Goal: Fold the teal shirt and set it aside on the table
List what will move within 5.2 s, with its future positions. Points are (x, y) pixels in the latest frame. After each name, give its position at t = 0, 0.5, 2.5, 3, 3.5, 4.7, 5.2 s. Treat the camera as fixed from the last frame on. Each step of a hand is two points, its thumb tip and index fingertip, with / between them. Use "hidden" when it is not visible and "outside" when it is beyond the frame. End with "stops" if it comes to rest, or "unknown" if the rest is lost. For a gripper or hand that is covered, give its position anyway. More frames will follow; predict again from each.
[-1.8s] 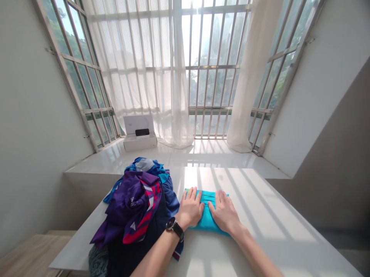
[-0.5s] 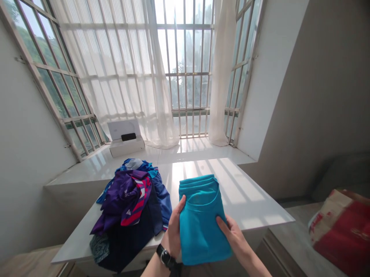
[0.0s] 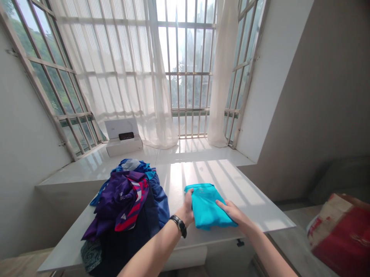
teal shirt: (208, 206) (210, 209) (200, 201) (198, 205) stops
left hand: (196, 182)/(208, 187) (195, 196)/(189, 184) (197, 226)/(197, 207) (200, 219)/(195, 206) (207, 225)/(198, 201) stops
right hand: (216, 197)/(212, 203) (219, 205)/(219, 203) unknown

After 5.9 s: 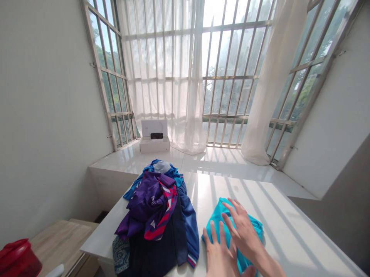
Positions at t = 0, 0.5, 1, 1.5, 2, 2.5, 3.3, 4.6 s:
teal shirt: (234, 231) (234, 224) (250, 211) (270, 204) (274, 197) (289, 206) stops
left hand: (253, 271)/(236, 229) (225, 253)/(220, 229) (223, 253)/(221, 234) (223, 255)/(221, 237) (224, 258)/(221, 237) (175, 224)/(174, 221) (171, 241)/(178, 226) (244, 270)/(226, 220)
right hand: (225, 213)/(222, 203) (220, 236)/(222, 219) (251, 220)/(249, 209) (260, 208)/(272, 201) (268, 197)/(278, 195) (254, 230)/(251, 218) (178, 218)/(178, 217) unknown

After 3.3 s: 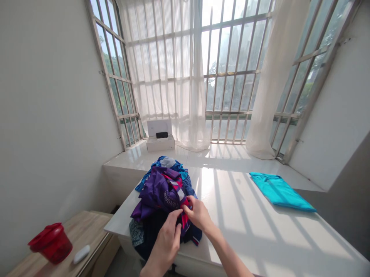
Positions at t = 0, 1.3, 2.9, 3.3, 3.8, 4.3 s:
purple shirt with pink stripes: (164, 196) hidden (212, 229) (206, 231) (217, 237) (223, 226)
left hand: (178, 222)/(184, 210) (235, 237)/(222, 201) (183, 195)/(184, 197) (187, 178)/(189, 180) (215, 209)/(222, 217) (207, 232)/(211, 218)

